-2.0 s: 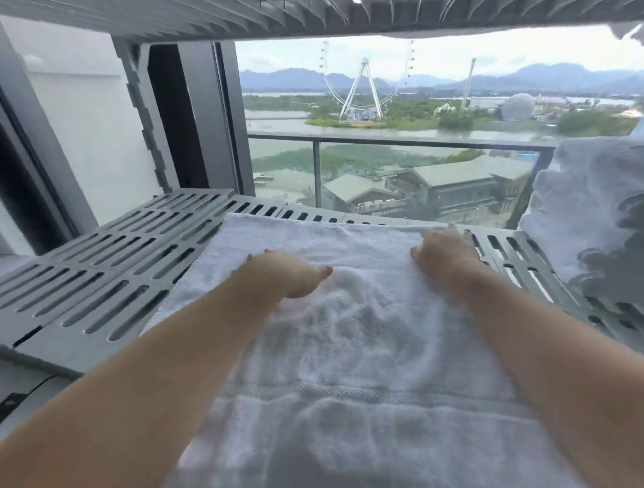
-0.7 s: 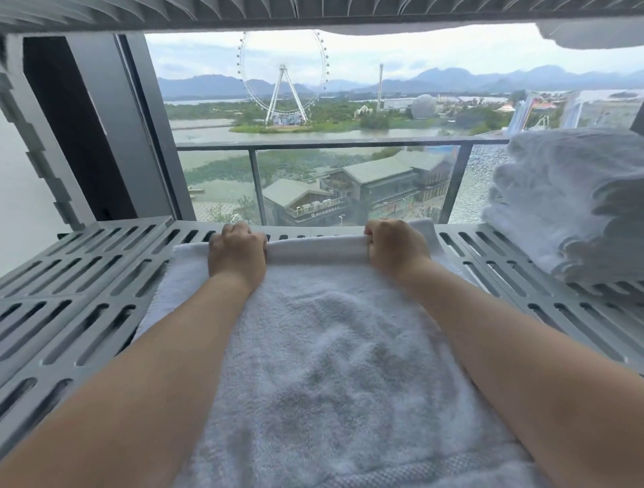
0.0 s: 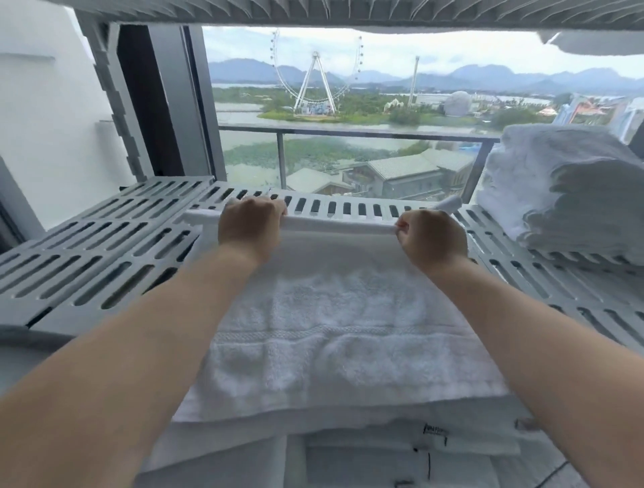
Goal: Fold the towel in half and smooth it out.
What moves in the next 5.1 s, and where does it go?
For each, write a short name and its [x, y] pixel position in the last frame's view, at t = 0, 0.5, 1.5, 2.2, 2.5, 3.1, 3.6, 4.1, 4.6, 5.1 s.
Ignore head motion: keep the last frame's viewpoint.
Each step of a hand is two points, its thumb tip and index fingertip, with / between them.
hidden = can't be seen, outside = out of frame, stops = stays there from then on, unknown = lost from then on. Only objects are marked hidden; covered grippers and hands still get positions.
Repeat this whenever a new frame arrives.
white towel: [337, 322] [340, 321] [333, 322] [330, 317] [325, 319] [337, 326] [348, 329] [341, 323] [356, 343] [349, 349]
left hand: [262, 217]/[278, 218] [265, 252]/[279, 256] [261, 249]/[268, 258] [323, 251]/[306, 233] [330, 275]/[319, 242] [293, 266]/[289, 265] [284, 280]/[278, 281] [282, 278]/[237, 255] [347, 417]/[321, 328] [289, 409]/[305, 348]
right hand: [406, 225]/[401, 231] [413, 250]/[408, 254] [409, 255]/[402, 261] [334, 246]/[339, 230] [330, 250]/[338, 231] [414, 265]/[394, 259] [435, 266]/[412, 270] [425, 290]/[417, 259] [378, 358]/[378, 314] [412, 421]/[388, 353]

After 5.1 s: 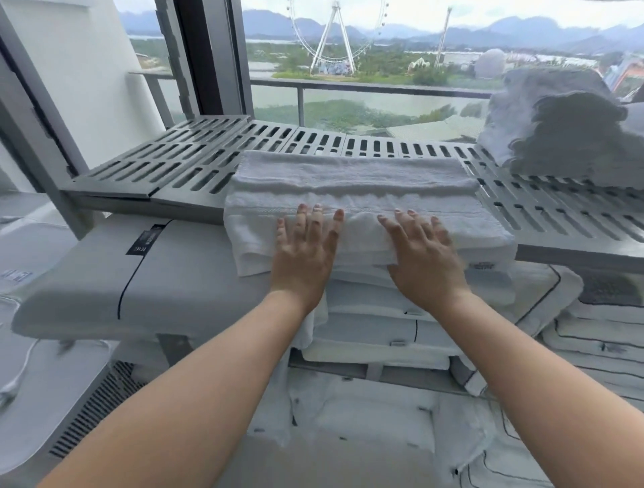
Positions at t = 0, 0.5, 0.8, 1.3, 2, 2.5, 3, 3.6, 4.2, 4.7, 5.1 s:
white towel: [362, 213] [361, 214] [360, 213] [367, 190] [356, 180] [352, 180] [355, 182] [346, 183] [357, 185] [341, 181] [342, 181]
left hand: [321, 251]/[334, 208] [317, 239]/[330, 212] [317, 236]/[330, 215] [279, 190]/[295, 189] [285, 149]/[290, 156] [304, 145]/[309, 152] [320, 154]/[324, 154] [329, 153]/[324, 155] [344, 164]/[338, 154] [398, 169]/[377, 163] [403, 169]/[387, 155]
right hand: [402, 264]/[389, 218] [408, 256]/[392, 215] [407, 249]/[393, 215] [459, 202]/[449, 196] [407, 152]/[393, 145] [399, 148]/[393, 148] [394, 142]/[395, 151] [349, 163]/[352, 157] [371, 167]/[375, 159] [444, 169]/[475, 174] [431, 168]/[453, 174]

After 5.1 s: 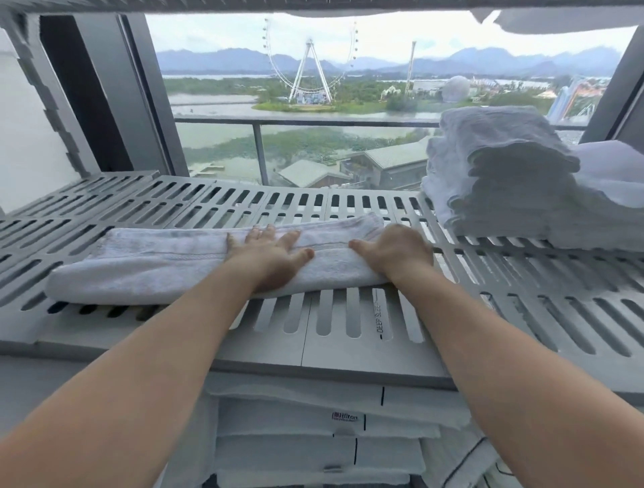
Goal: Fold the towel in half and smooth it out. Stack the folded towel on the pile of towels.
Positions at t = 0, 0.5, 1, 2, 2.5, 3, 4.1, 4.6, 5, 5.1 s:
white towel: [236, 264] [224, 259] [240, 257] [155, 271] [143, 268] [165, 254] [165, 269] [186, 274] [225, 277] [234, 276]
left hand: [311, 247]/[297, 225] [313, 249]/[299, 228] [255, 252]/[231, 236] [69, 204]/[119, 211] [57, 196]/[108, 207] [93, 255]/[110, 208] [124, 230]/[140, 231] [171, 237]/[181, 221] [192, 238]/[176, 240] [202, 245]/[188, 229]
right hand: [352, 238]/[383, 240] [353, 215]/[378, 208] [350, 196]/[365, 193] [141, 211]/[160, 177] [71, 186]/[116, 232] [129, 253]/[91, 232] [147, 249]/[172, 241] [191, 239]/[205, 251] [250, 238]/[301, 233] [257, 244]/[307, 250]

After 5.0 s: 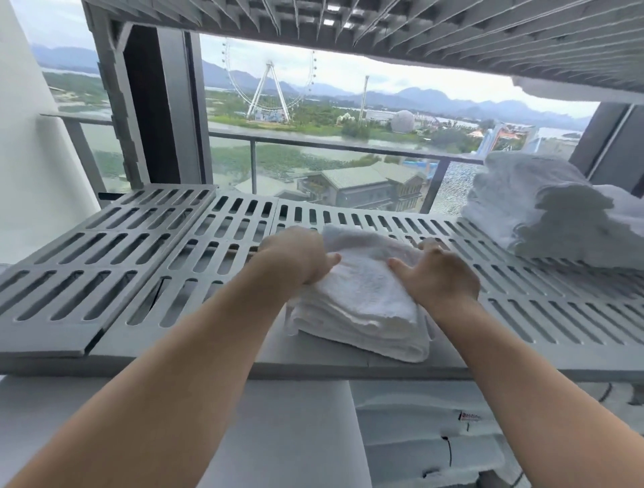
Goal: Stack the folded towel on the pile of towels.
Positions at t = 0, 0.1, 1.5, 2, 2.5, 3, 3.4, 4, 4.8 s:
white towel: [362, 292] [367, 292] outside outside outside outside outside outside outside
left hand: [339, 256]/[305, 257] [343, 262]/[312, 247] outside outside outside outside outside outside outside
right hand: [389, 257]/[425, 252] [396, 262]/[427, 268] outside outside outside outside outside outside outside

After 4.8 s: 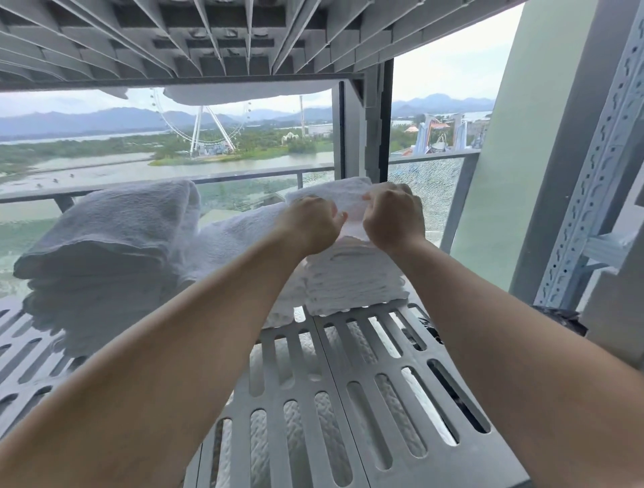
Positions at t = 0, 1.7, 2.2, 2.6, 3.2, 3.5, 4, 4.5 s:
white towel: [347, 203] [350, 212] [349, 219] stops
short stack of folded white towels: [236, 252] [236, 252] [236, 252] [242, 273] [231, 275] [230, 273] [232, 270] [242, 272]
left hand: [341, 210]/[330, 223] [320, 233]/[329, 230] [242, 235]/[250, 227] [178, 304]/[193, 269] [185, 347]/[192, 349] [187, 335]/[199, 337] [199, 338]/[208, 340] [200, 280]/[203, 244]
right hand: [380, 204]/[369, 194] [324, 276]/[345, 238] [289, 287]/[294, 253] [234, 317]/[241, 266] [252, 278]/[258, 269] [227, 311]/[246, 279] [223, 293]/[245, 282] [270, 287]/[250, 253]

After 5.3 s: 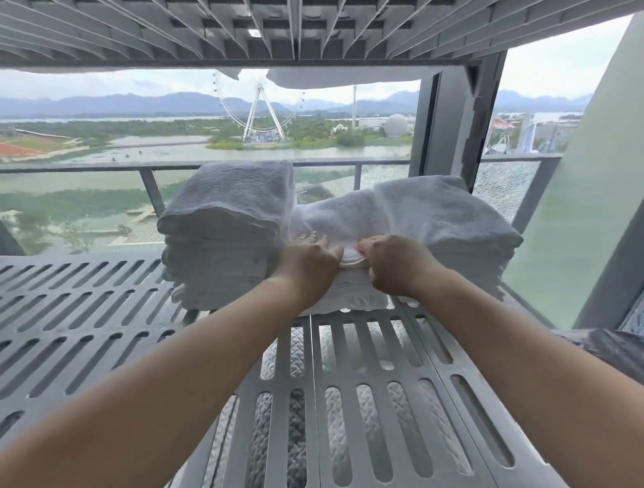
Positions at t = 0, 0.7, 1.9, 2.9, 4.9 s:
left hand: [320, 255]/[330, 248] [352, 301]/[336, 240] [358, 217]/[353, 207] [369, 221]/[351, 224] [203, 229]/[202, 241]
right hand: [375, 262]/[361, 257] [324, 220]/[335, 210] [317, 295]/[342, 250] [325, 285]/[345, 245] [205, 203]/[221, 192]

